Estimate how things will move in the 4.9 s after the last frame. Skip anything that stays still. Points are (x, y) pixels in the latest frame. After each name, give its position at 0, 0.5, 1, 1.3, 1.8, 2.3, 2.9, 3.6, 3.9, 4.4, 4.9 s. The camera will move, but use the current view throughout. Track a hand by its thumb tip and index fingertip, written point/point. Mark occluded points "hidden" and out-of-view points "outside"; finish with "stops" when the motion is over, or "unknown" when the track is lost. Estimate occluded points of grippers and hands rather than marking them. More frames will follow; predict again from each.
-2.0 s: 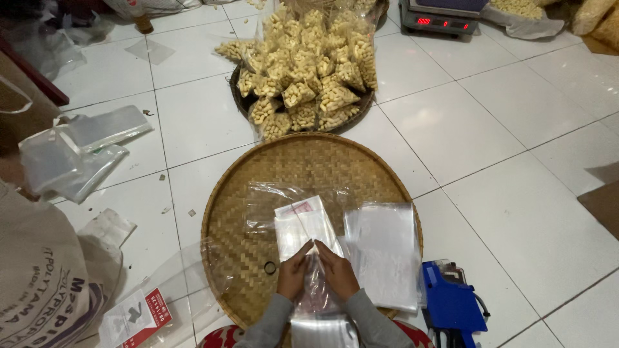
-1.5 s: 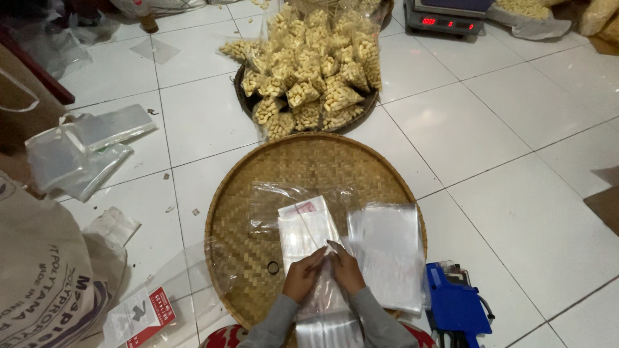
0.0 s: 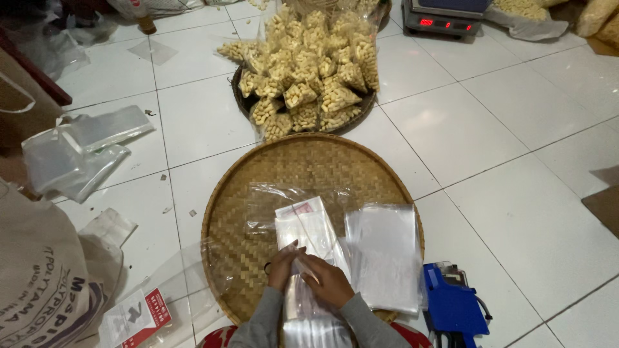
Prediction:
thin bunch of clear plastic bags: (309, 300) (317, 300) (321, 298) (312, 297) (302, 303) (295, 270) (297, 252) (314, 284) (312, 286) (316, 289) (307, 299)
left hand: (295, 252)/(297, 243) (307, 256)/(311, 244) (317, 260)/(320, 247) (298, 254)/(301, 242) (291, 254)/(295, 248) (245, 237)/(248, 232) (278, 240)/(269, 219) (303, 254)/(300, 233) (290, 244)/(295, 226) (309, 259)/(308, 235) (297, 252)/(307, 239)
right hand: (301, 276)/(299, 252) (315, 261)/(322, 245) (333, 249)/(326, 241) (313, 261)/(310, 246) (297, 274)/(297, 253) (328, 254)/(318, 253) (333, 248)/(320, 237) (323, 261)/(318, 235) (322, 255)/(318, 235) (324, 258)/(326, 232) (310, 278)/(305, 254)

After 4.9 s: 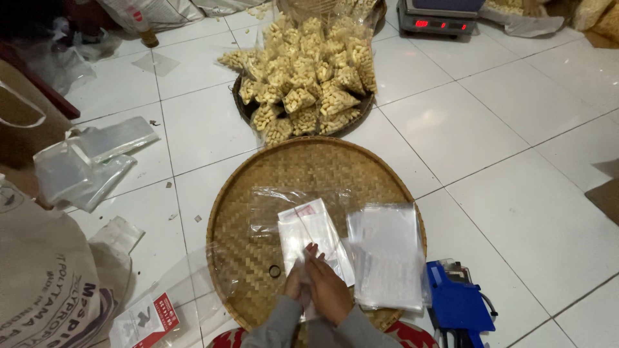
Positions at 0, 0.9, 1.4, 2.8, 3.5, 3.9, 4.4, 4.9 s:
thin bunch of clear plastic bags: (311, 304) (315, 314) (322, 308) (327, 297) (312, 261) (330, 286) (322, 295) (326, 297)
left hand: (300, 256)/(310, 244) (307, 265)/(311, 249) (306, 261)/(310, 249) (303, 257)/(304, 248) (308, 262)/(301, 230) (308, 264)/(312, 245) (288, 255)/(299, 244) (293, 257)/(299, 238)
right hand: (314, 282)/(307, 259) (312, 271)/(312, 249) (323, 260)/(323, 240) (333, 258)/(338, 253) (307, 285)/(312, 257) (351, 250)/(341, 233) (330, 269)/(320, 249) (330, 265)/(328, 242)

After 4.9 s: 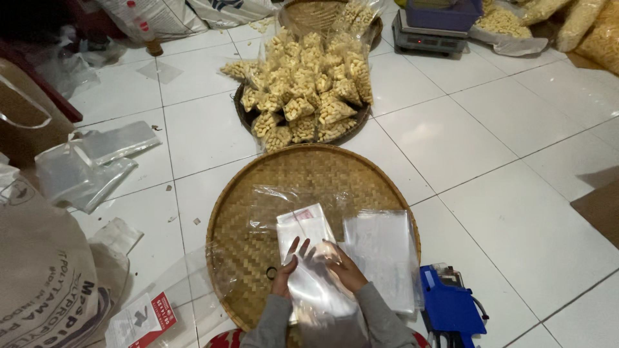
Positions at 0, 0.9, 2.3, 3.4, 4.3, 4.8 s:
thin bunch of clear plastic bags: (324, 295) (315, 317) (317, 313) (308, 325) (310, 325) (315, 316)
left hand: (293, 254)/(299, 237) (308, 263)/(315, 259) (310, 267)/(315, 260) (306, 264)/(313, 259) (309, 268)/(314, 261) (309, 269)/(312, 259)
right hand: (328, 264)/(326, 242) (316, 281)/(310, 264) (324, 271)/(325, 259) (308, 291)/(307, 278) (310, 290)/(309, 280) (325, 273)/(327, 259)

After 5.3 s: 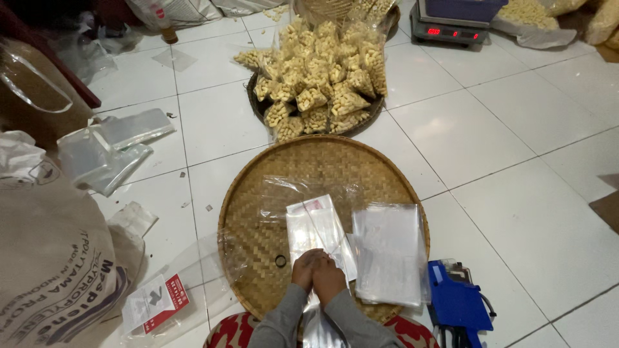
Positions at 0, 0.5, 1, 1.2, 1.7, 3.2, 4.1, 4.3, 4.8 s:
thin bunch of clear plastic bags: (315, 311) (328, 298) (328, 292) (323, 288) (327, 287) stops
left hand: (318, 257)/(322, 250) (318, 257)/(321, 248) (305, 241)/(304, 235) (297, 235)/(301, 228) (311, 240)/(292, 223) (321, 244)/(315, 244) (322, 244)/(317, 243) (323, 245)/(319, 241) (319, 242)/(315, 238)
right hand: (320, 277)/(321, 265) (339, 252)/(338, 244) (333, 250)/(339, 244) (336, 243)/(339, 243) (348, 239)/(349, 234) (353, 253)/(353, 248) (357, 254)/(356, 249) (358, 253)/(357, 249) (351, 251)/(353, 241)

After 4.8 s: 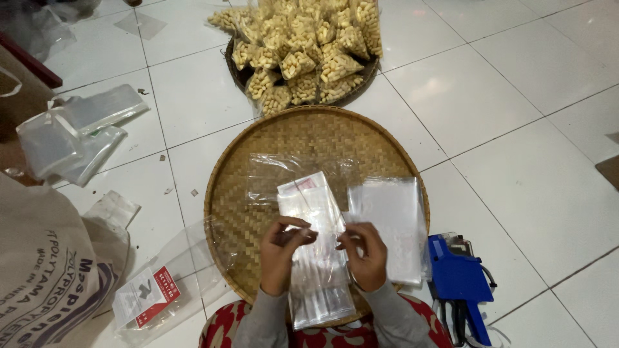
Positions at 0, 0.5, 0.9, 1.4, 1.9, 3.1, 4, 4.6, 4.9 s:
thin bunch of clear plastic bags: (320, 276) (318, 272) (317, 268) (319, 268) (309, 265) (302, 264) (318, 264) (320, 264) (291, 267)
single clear plastic bag: (329, 251) (384, 232) (384, 231) hidden hidden hidden hidden hidden hidden
left hand: (307, 230)/(302, 224) (293, 231)/(277, 218) (294, 236)/(276, 218) (292, 227)/(295, 217) (298, 240)/(298, 211) (293, 230)/(294, 210) (311, 235)/(316, 217) (310, 235)/(309, 213) (281, 227)/(266, 202)
right hand: (342, 237)/(344, 226) (394, 216)/(405, 200) (393, 211)/(420, 188) (335, 231)/(329, 212) (317, 245)/(307, 215) (309, 244)/(299, 221) (333, 233)/(327, 205) (327, 231)/(324, 208) (300, 253)/(283, 233)

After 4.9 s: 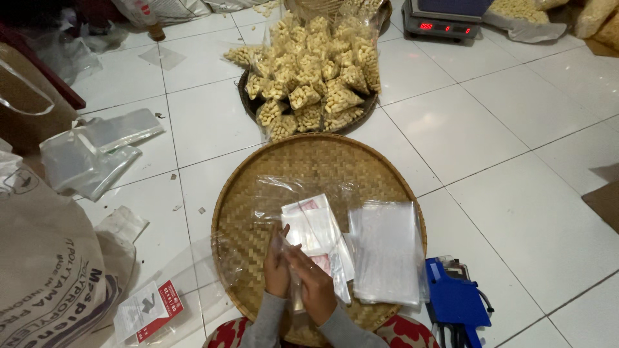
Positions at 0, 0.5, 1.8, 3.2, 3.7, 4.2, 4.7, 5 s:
thin bunch of clear plastic bags: (295, 285) (316, 283) (306, 285) (306, 288) (314, 286) (333, 287) (321, 289) (324, 268)
left hand: (286, 247)/(273, 222) (302, 264)/(310, 233) (295, 250)/(291, 229) (295, 256)/(293, 235) (305, 258)/(305, 237) (327, 271)/(331, 249) (301, 253)/(291, 237) (327, 279)/(321, 244)
right hand: (304, 273)/(289, 252) (327, 260)/(322, 234) (314, 272)/(303, 247) (310, 267)/(303, 246) (315, 266)/(316, 239) (343, 246)/(343, 224) (334, 251)/(331, 230) (334, 264)/(333, 242)

